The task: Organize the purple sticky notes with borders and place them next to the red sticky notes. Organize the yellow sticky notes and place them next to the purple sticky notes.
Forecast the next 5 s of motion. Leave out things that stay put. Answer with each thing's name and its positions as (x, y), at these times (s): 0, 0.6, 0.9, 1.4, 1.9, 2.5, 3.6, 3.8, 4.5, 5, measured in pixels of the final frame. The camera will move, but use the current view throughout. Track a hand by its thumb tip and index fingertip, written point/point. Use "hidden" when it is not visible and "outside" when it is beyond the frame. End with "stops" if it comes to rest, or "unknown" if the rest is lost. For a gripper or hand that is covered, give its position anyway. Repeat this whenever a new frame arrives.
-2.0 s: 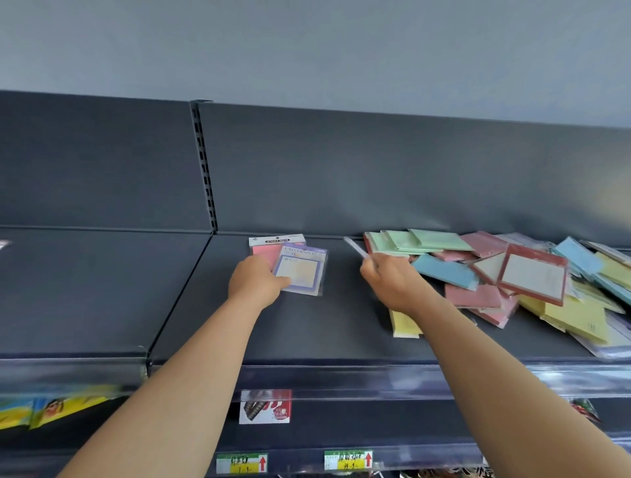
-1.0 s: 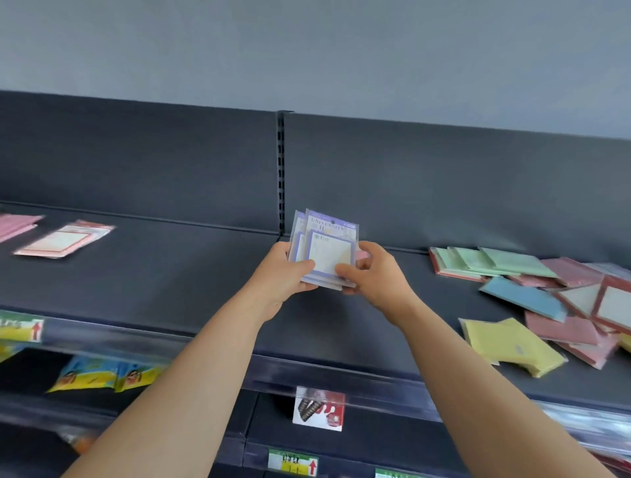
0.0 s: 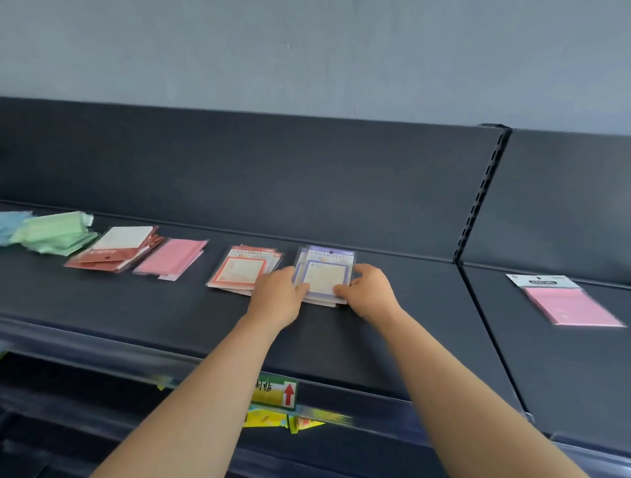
purple-bordered sticky note packs: (323, 275) (304, 272) (299, 272) stops
bunch of green sticky note packs: outside outside outside outside outside outside outside outside (587, 317) (439, 341)
left hand: (306, 279)/(295, 286) (283, 270)/(270, 268) (333, 257)/(325, 250) (538, 300)/(526, 297) outside outside outside outside (612, 323)/(587, 299) (409, 357)/(388, 346)
right hand: (338, 289)/(343, 280) (319, 282)/(330, 287) (364, 279)/(373, 264) (584, 316)/(579, 299) outside outside outside outside outside (495, 325)/(488, 310)

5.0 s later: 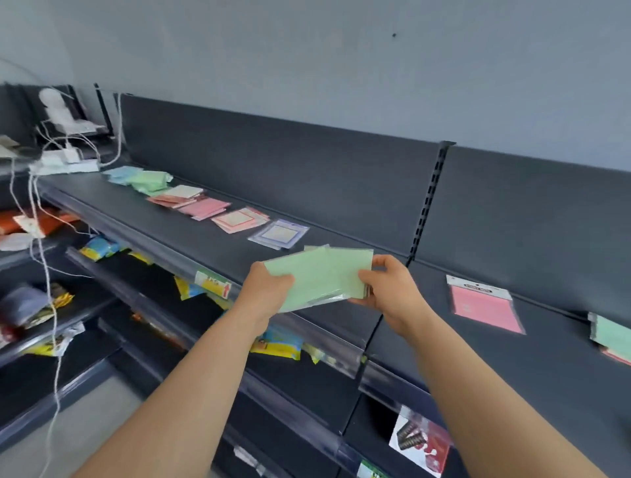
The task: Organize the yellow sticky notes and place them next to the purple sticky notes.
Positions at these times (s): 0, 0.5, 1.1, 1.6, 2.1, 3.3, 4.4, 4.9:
bunch of green sticky note packs: (318, 277) (141, 232) (129, 187) (136, 167) stops
left hand: (289, 277)/(285, 272) (120, 234)/(124, 229) (113, 190)/(116, 181) (127, 168)/(125, 168) (132, 164)/(129, 167) (212, 207)/(218, 209) (494, 341)/(505, 333) outside/(624, 396)
right hand: (362, 277)/(362, 267) (161, 229)/(180, 219) (147, 190)/(155, 183) (151, 172)/(159, 174) (151, 171)/(159, 178) (235, 218)/(249, 221) (588, 416)/(612, 419) outside

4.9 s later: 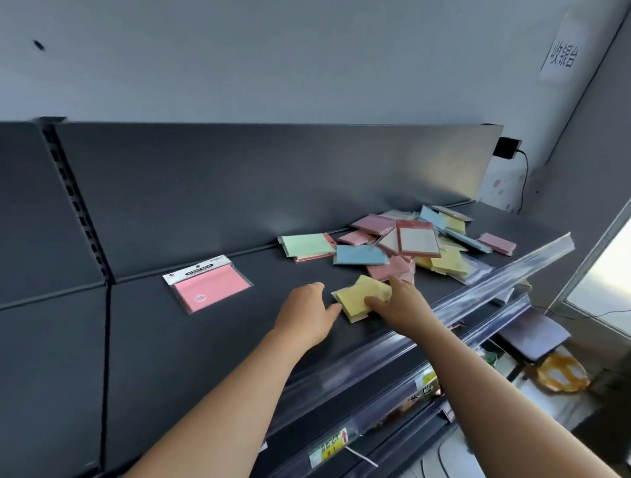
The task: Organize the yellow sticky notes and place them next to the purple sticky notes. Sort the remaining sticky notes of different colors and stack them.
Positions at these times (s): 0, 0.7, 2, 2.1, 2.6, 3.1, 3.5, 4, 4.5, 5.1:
bunch of yellow sticky note packs: (360, 297) (322, 292) hidden hidden hidden hidden outside outside outside outside
left hand: (339, 302)/(322, 285) (310, 299)/(287, 279) unknown
right hand: (366, 297)/(385, 282) (325, 294)/(322, 273) outside unknown

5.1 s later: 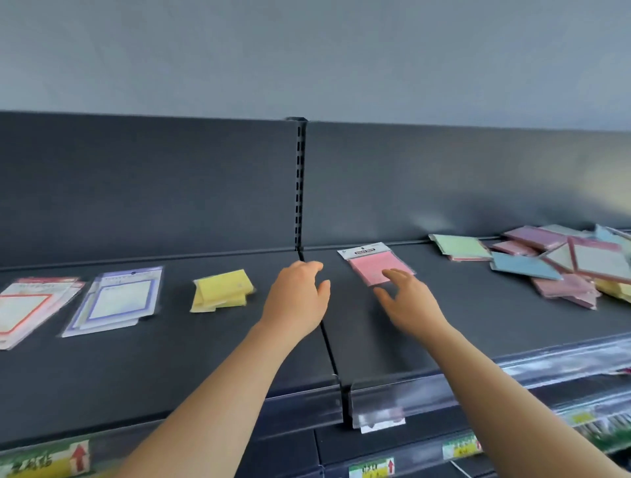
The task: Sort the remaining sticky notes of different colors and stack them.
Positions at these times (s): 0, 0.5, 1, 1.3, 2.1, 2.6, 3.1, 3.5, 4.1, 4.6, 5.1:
pink sticky note pack with white header: (376, 264) (384, 263) (391, 255) (386, 255) (387, 245) (356, 260) (177, 299) outside outside outside outside
single green sticky note pack: (460, 246) (460, 246) (456, 245) (428, 255) (408, 249) (370, 257) (228, 268) (32, 308) outside outside outside
left hand: (323, 276)/(319, 260) (376, 268)/(370, 262) (395, 258)/(389, 249) (401, 259)/(386, 246) (420, 263)/(393, 240) (379, 262)/(372, 245) (185, 312)/(187, 279) outside outside outside outside
right hand: (377, 288)/(384, 271) (424, 277)/(413, 269) (474, 264)/(460, 261) (460, 266)/(437, 260) (435, 270)/(433, 253) (405, 270)/(401, 251) (262, 286)/(256, 274) (53, 327)/(46, 315) outside outside outside

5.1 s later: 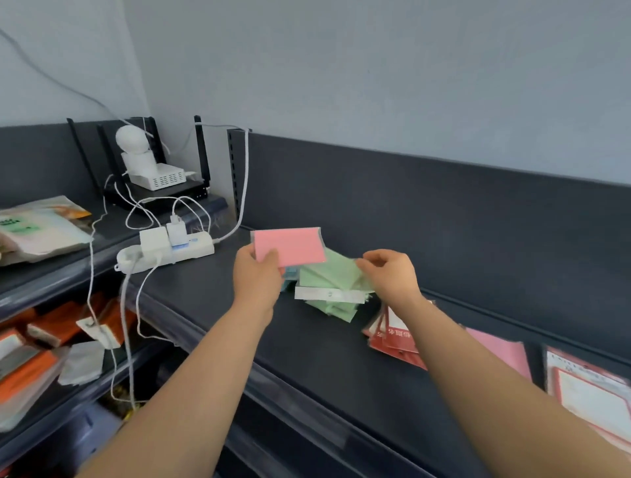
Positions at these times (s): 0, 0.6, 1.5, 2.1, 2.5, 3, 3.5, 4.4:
pink sticky note pack with white header: (288, 246) (464, 300) (502, 361) (488, 354) stops
left hand: (269, 254)/(270, 246) (436, 300)/(440, 278) (484, 343)/(472, 338) outside unknown
right hand: (360, 260)/(364, 257) (504, 312)/(495, 318) (553, 372)/(564, 391) outside unknown

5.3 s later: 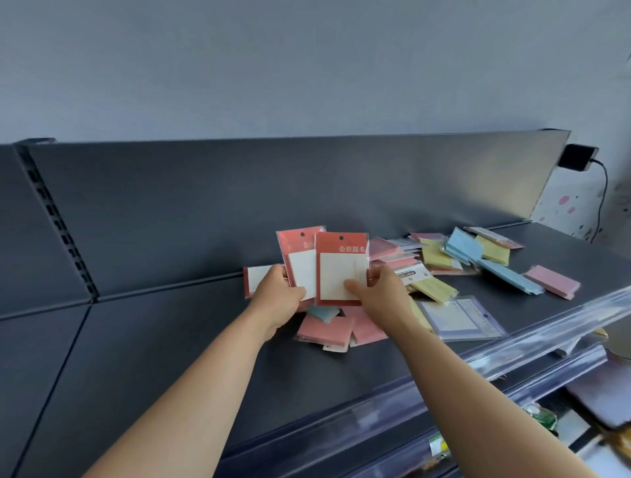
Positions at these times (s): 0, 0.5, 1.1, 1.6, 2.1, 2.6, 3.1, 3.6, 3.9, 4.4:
red sticky note packs with white centers: (328, 268) (254, 276) (114, 315) outside hidden hidden outside outside hidden hidden
left hand: (300, 292)/(301, 277) (245, 300)/(239, 283) (88, 339)/(75, 319) outside unknown
right hand: (346, 280)/(364, 277) (270, 281)/(284, 279) (146, 317)/(159, 299) outside outside outside outside outside outside outside

